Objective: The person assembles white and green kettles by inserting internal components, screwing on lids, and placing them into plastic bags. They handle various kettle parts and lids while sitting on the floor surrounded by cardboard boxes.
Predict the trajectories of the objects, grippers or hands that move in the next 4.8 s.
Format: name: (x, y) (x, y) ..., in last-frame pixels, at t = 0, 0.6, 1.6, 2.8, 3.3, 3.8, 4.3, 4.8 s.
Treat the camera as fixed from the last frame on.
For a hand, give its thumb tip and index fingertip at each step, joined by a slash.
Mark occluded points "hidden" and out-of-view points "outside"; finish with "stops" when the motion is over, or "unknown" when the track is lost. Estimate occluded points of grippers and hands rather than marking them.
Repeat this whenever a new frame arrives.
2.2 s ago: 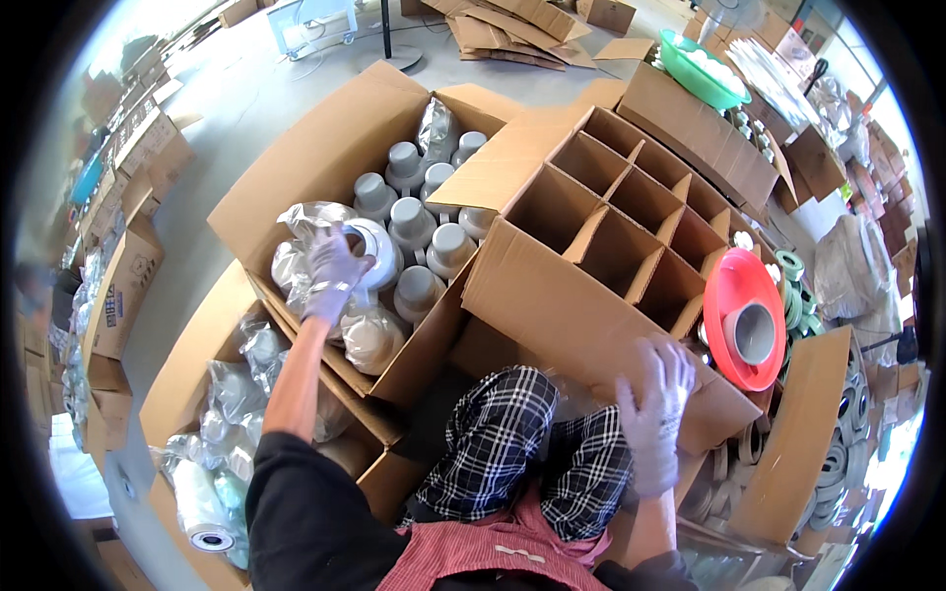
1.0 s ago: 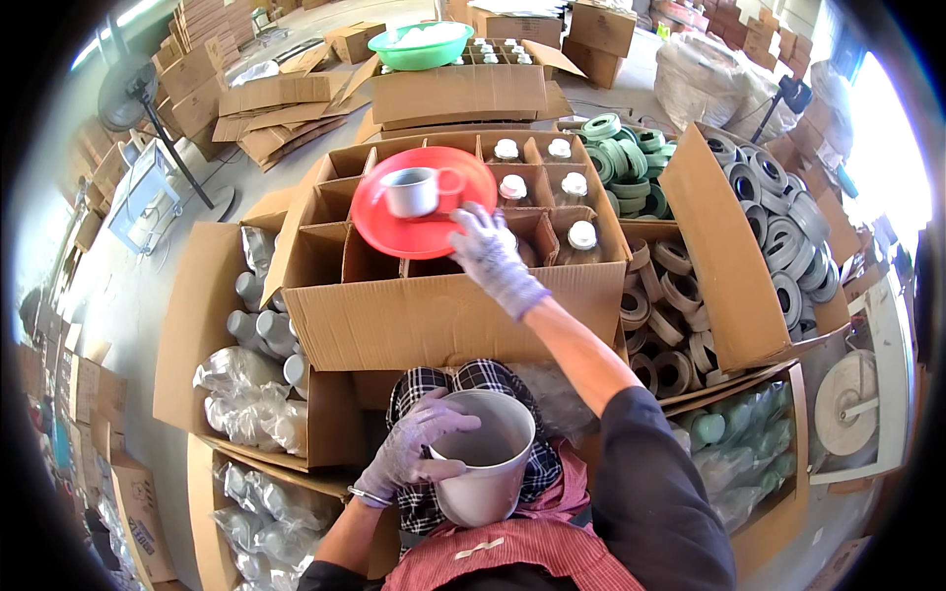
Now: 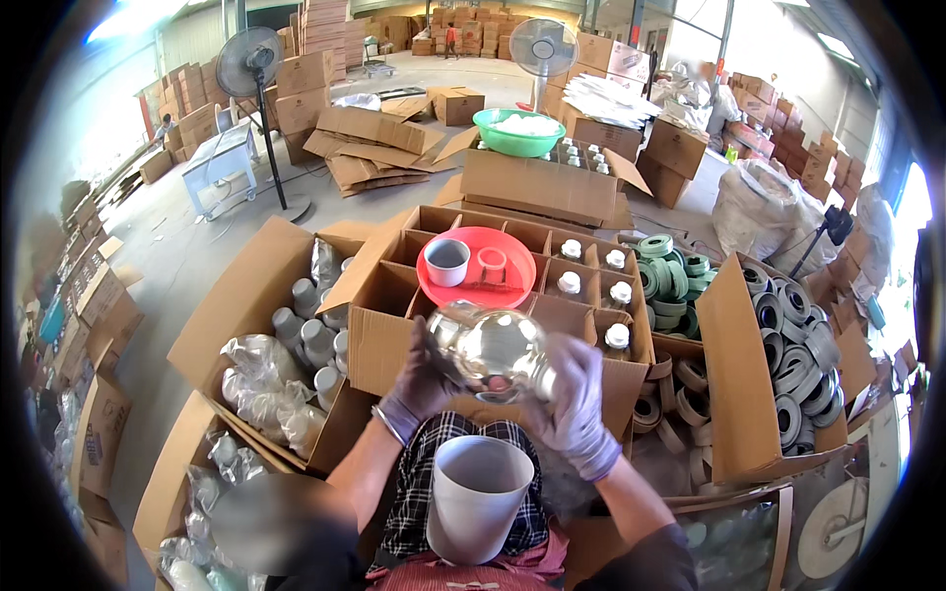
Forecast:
white kettle body: (477, 499) (416, 512) (406, 456) (474, 495) (477, 494) (486, 494) (468, 499) (462, 508)
silver glass liner with white cap: (488, 355) (360, 464) (437, 438) hidden hidden (485, 464) hidden hidden
grey ring-shaped kettle base: hidden hidden hidden (778, 415) (781, 417) (704, 345) (471, 440) (473, 458)
left hand: (415, 317)/(469, 316) (359, 479)/(354, 450) (437, 491)/(414, 433) (474, 458)/(449, 449) (480, 457)/(460, 446) (542, 418)/(550, 367) (456, 480)/(478, 434) (462, 452)/(476, 444)
right hand: (519, 397)/(547, 350) (486, 571)/(485, 528) (416, 467)/(436, 393) (789, 394)/(801, 401) (791, 415)/(802, 414) (743, 344)/(747, 330) (518, 414)/(504, 412) (492, 449)/(487, 434)

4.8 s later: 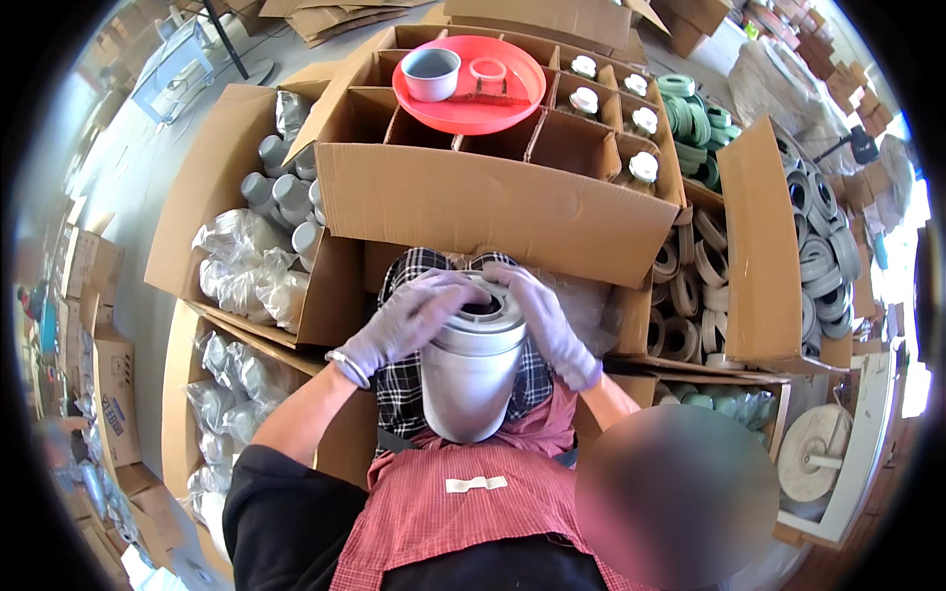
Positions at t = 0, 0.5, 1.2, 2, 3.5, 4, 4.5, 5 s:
white kettle body: (470, 381) (467, 382) (495, 405) (510, 344) (407, 275) (296, 161) (371, 148) (346, 252)
grey cup lid: (430, 74) (430, 74) (430, 74) (430, 74) (430, 74) (449, 131) (465, 225) (355, 344)
grey ring-shaped kettle base: (477, 307) (471, 308) (577, 379) (603, 351) (446, 204) (227, 106) (294, 89) (332, 166)
left hand: (465, 307)/(481, 292) (443, 302)/(452, 293) (458, 370)/(471, 376) (473, 319)/(488, 312) (321, 281)/(337, 268) (328, 230)/(314, 207) (374, 216)/(377, 179) (277, 279)/(300, 253)
right hand: (501, 296)/(494, 277) (495, 291)/(489, 309) (587, 354)/(577, 335) (609, 297)/(580, 285) (466, 163)/(477, 119) (444, 164)/(460, 129) (524, 199)/(470, 193) (449, 159)/(452, 139)

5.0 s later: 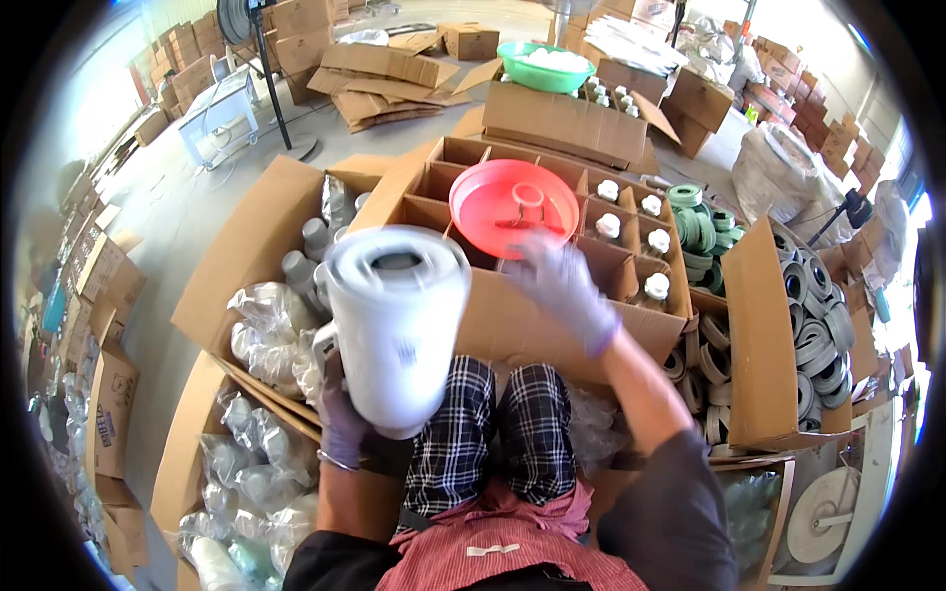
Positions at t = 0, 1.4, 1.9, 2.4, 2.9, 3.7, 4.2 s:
white kettle body: (396, 343) (424, 436) (423, 380) (520, 460) stops
grey cup lid: (399, 428) (367, 471) (441, 433) (530, 378) stops
red-handled pronged tool: (529, 225) (479, 407) (569, 358) (540, 221) (533, 229) stops
grey ring-shaped kettle base: (398, 263) (473, 405) (490, 401) hidden hidden hidden hidden
clear plastic bag: (338, 201) (338, 201) (338, 201) (338, 201) (338, 201) (292, 186) (461, 233)
left hand: (338, 356)/(361, 338) (388, 399)/(399, 400) (360, 343)/(351, 335) (429, 332)/(438, 305) (364, 229)/(367, 231) (311, 166)/(354, 154) (428, 318)/(422, 247)
right hand: (507, 278)/(510, 260) (481, 410)/(485, 401) (548, 348)/(547, 345) (523, 227)/(524, 206) (392, 273)/(393, 249) (362, 226)/(376, 199) (563, 141)/(549, 139)

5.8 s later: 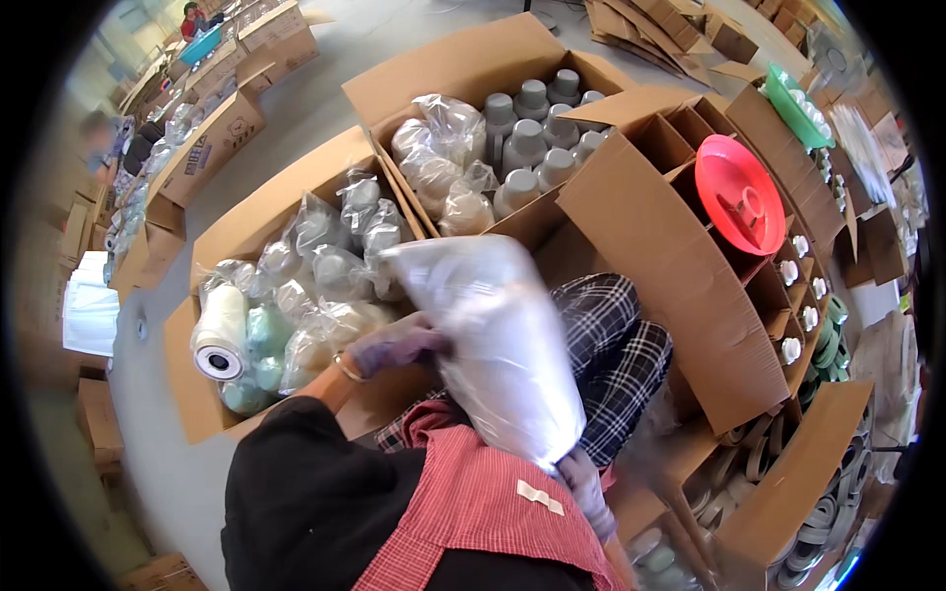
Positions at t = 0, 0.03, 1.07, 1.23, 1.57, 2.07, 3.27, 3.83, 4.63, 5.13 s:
green kettle body: hidden hidden hidden (676, 562) (651, 548) (702, 577) (636, 396) (627, 404) (555, 395) (572, 367)
green cup lid: hidden hidden (676, 559) (676, 559) (658, 558) outside (756, 209) stops
silver glass liner with white cap: (789, 350) (789, 350) (789, 350) (789, 350) (789, 350) (789, 350) (789, 350) (846, 349) (700, 377) (595, 385)
left hand: (465, 354)/(473, 341) (434, 358)/(442, 344) (365, 292)/(366, 279) (384, 258)/(388, 238) (452, 193)/(457, 173) (700, 483)/(715, 467) (635, 393)/(644, 392) (760, 296)/(752, 303) (520, 324)/(529, 295) (517, 360)/(544, 338)
right hand: (547, 475)/(546, 461) (537, 464)/(532, 448) (613, 441)/(630, 429) (620, 516)/(635, 512) (647, 556)/(664, 565) outside (769, 246)/(787, 235) (844, 353)/(871, 348) (572, 486)/(609, 446) (608, 431)/(682, 363)

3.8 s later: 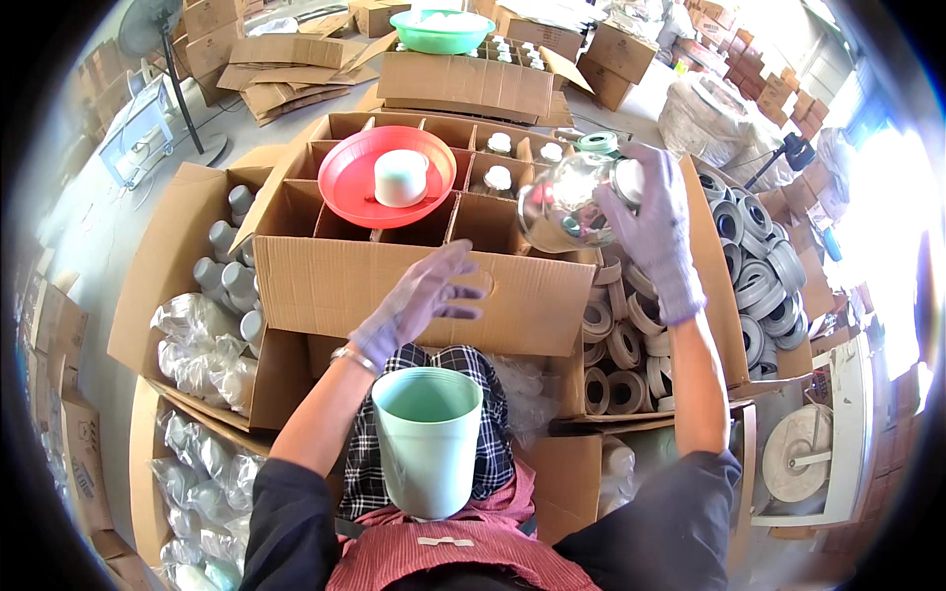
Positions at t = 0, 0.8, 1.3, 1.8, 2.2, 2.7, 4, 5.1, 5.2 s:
green kettle body: (427, 440) (379, 476) (354, 457) (365, 412) (416, 412) (449, 371) (436, 451) (459, 476) (456, 478)
silver glass liner with white cap: (576, 202) (448, 377) (392, 447) (429, 390) hidden hidden hidden hidden hidden
green ring-shaped kettle base: hidden hidden hidden hidden hidden (578, 220) (429, 370) (534, 453) (531, 461)
left hand: (451, 250)/(469, 251) (315, 446)/(307, 417) (348, 466)/(346, 436) (331, 430)/(324, 410) (392, 385)/(413, 350) (444, 416)/(458, 380) (414, 414)/(428, 358) (423, 439)/(429, 440) (417, 443)/(429, 445)
right hand: (596, 196)/(624, 159) (464, 522)/(460, 471) (395, 495)/(380, 411) (408, 443)/(440, 360) (498, 451)/(501, 419) (583, 220)/(593, 215) (494, 346)/(480, 334) (526, 427)/(545, 439) (551, 453)/(563, 480)

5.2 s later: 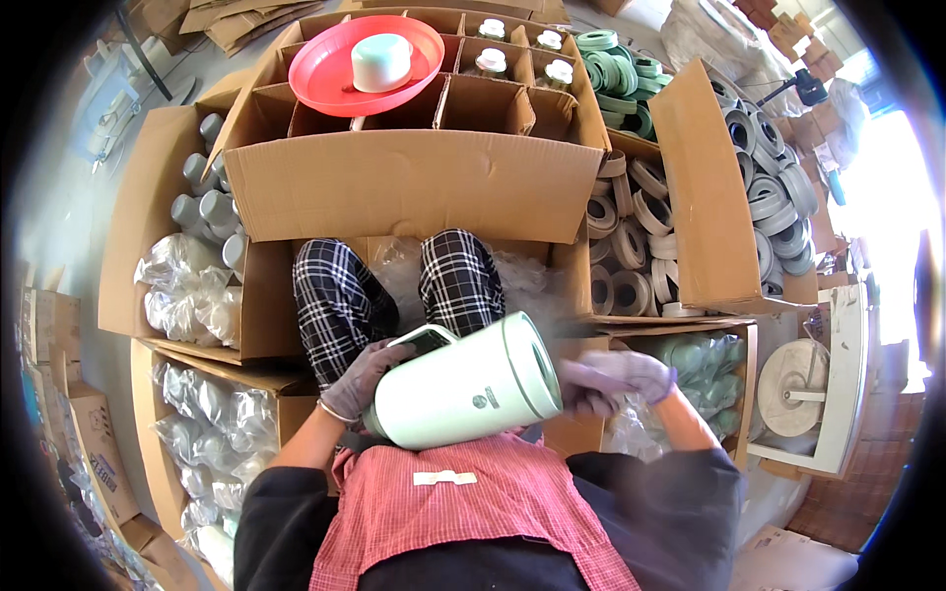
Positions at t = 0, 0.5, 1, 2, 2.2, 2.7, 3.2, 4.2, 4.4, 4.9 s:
red-handled pronged tool: hidden hidden hidden (330, 82) (330, 82) (330, 82) (330, 82) (398, 291) (391, 297) (405, 274)
green kettle body: (455, 389) (466, 355) (443, 348) (225, 165) (257, 162) (228, 193) (201, 242) (338, 346) (340, 342) (330, 328)
green cup lid: (381, 62) (381, 62) (381, 62) (366, 221) (362, 233) (341, 288) (308, 313) (292, 369) (289, 379) (289, 381)
green ring-shaped kettle base: (534, 365) (559, 359) (534, 319) (152, 134) (184, 114) (146, 137) (135, 192) (388, 316) (406, 308) (374, 297)
left hand: (410, 354)/(424, 354) (426, 348)/(437, 332) (378, 305)/(399, 303) (281, 244)/(272, 218) (300, 248)/(284, 220) (310, 262)/(288, 243) (261, 298)/(241, 278) (322, 297)/(340, 300) (296, 301)/(311, 300) (286, 287)/(301, 294)
right hand: (555, 355)/(569, 386) (548, 322)/(532, 298) (542, 284)/(513, 251) (359, 260)/(339, 224) (351, 251)/(362, 206) (370, 258)/(325, 263) (344, 150)/(354, 136) (412, 309)/(400, 305) (398, 312)/(405, 307) (408, 292)/(390, 287)

